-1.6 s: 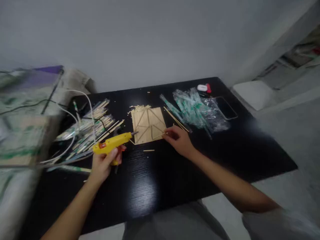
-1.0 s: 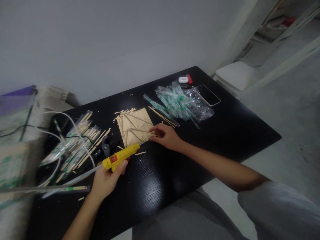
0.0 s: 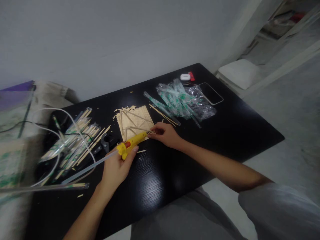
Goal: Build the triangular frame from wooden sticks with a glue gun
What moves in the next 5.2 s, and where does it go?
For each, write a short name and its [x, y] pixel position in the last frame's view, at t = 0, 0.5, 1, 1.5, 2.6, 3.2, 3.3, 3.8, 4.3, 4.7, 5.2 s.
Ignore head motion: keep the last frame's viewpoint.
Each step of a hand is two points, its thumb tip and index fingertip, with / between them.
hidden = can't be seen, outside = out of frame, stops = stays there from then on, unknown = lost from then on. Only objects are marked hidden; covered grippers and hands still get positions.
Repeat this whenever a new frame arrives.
yellow hot glue gun: [131, 143] [131, 143] [131, 143] [127, 147] [133, 144] [133, 145] [134, 144] [134, 144] [109, 148] [84, 153] [89, 150]
right hand: [146, 136]/[149, 133] [146, 136]/[149, 133] [145, 136]/[149, 132] [146, 136]/[150, 132] [146, 136]/[150, 133] [147, 136]/[150, 133] [147, 136]/[149, 133] [146, 136]/[149, 133] [149, 138]/[150, 131] [149, 139]/[150, 130] [146, 142]/[143, 130]

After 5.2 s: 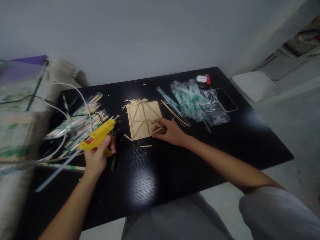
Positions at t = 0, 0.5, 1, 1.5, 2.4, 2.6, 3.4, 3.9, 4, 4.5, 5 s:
yellow hot glue gun: [98, 135] [106, 133] [106, 133] [106, 133] [107, 133] [107, 133] [109, 134] stops
left hand: [110, 136]/[111, 139] [119, 136]/[116, 137] [119, 136]/[116, 138] [120, 136]/[117, 138] stops
right hand: [153, 137]/[152, 125] [153, 134]/[152, 127] [153, 134]/[153, 128] [152, 134]/[152, 127] [154, 133]/[155, 124] [154, 134]/[155, 125] [154, 134]/[155, 130] [153, 133]/[155, 131] [153, 133]/[155, 131] [153, 133]/[154, 131] [154, 133]/[155, 129]

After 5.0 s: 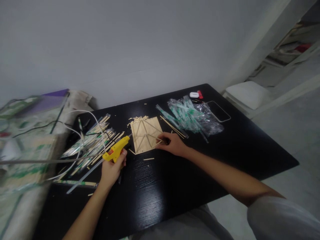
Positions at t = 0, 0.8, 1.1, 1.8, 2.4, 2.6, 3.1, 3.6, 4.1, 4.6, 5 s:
yellow hot glue gun: [117, 149] [118, 150] [119, 150] [130, 162] [132, 163] [132, 162] [133, 162] [125, 160] [118, 159] [127, 162] [119, 158]
short wooden stick: hidden [171, 140] [173, 140] [159, 156] [160, 153] [160, 153] [161, 153] [161, 154] [158, 157] [147, 163] [145, 155]
left hand: [127, 151]/[125, 152] [127, 152]/[126, 155] [126, 153]/[125, 155] [132, 166]/[135, 166] [135, 167]/[137, 169] [135, 166]/[137, 167] [135, 166]/[136, 168] [130, 163]/[134, 163] [132, 160]/[129, 162] [141, 162]/[137, 159] [134, 156]/[126, 160]
right hand: [156, 146]/[157, 142] [174, 139]/[168, 139] [176, 139]/[172, 139] [160, 155]/[161, 155] [162, 152]/[162, 151] [162, 152]/[161, 151] [161, 153]/[162, 152] [160, 155]/[162, 155] [157, 159]/[153, 152] [150, 164]/[149, 165] [148, 156]/[144, 156]

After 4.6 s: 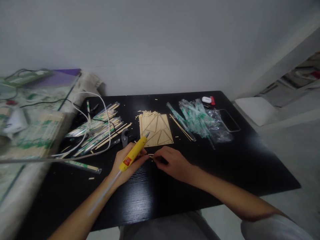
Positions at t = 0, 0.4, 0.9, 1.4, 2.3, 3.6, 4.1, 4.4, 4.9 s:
yellow hot glue gun: [134, 153] [126, 148] [127, 145] [129, 146] [141, 136] [137, 134] stops
short wooden stick: [153, 158] [151, 150] [148, 147] [148, 147] [151, 143] [152, 146] stops
left hand: [147, 155]/[144, 153] [141, 148]/[133, 151] [141, 147]/[134, 148] [141, 148]/[136, 148] [150, 144]/[145, 140] [150, 144]/[142, 140] stops
right hand: [156, 160]/[154, 160] [154, 151]/[150, 151] [154, 147]/[153, 147] [154, 146]/[155, 145] [154, 146]/[154, 146] [157, 154]/[155, 149] [157, 154]/[154, 150] [157, 154]/[154, 145] [163, 149]/[163, 150]

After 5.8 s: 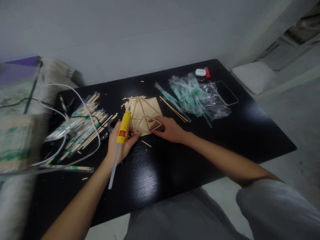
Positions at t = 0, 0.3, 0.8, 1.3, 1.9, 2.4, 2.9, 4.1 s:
right hand: [153, 131]/[148, 123] [153, 131]/[148, 124] [152, 131]/[149, 124] [154, 131]/[152, 123] [158, 128]/[159, 119] [159, 129]/[159, 120] [158, 128]/[159, 121] [159, 129]/[158, 122]

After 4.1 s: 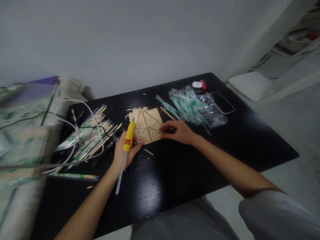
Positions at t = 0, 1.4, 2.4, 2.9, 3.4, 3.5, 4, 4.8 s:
yellow hot glue gun: [130, 136] [130, 136] [124, 139] [127, 139] stops
left hand: [143, 141]/[134, 139] [143, 141]/[136, 138] [134, 140]/[132, 139] [140, 143]/[137, 138] [140, 144]/[137, 141] [140, 143]/[137, 141] stops
right hand: [160, 138]/[160, 131] [153, 144]/[149, 130] [152, 143]/[150, 127] [153, 143]/[149, 129] stops

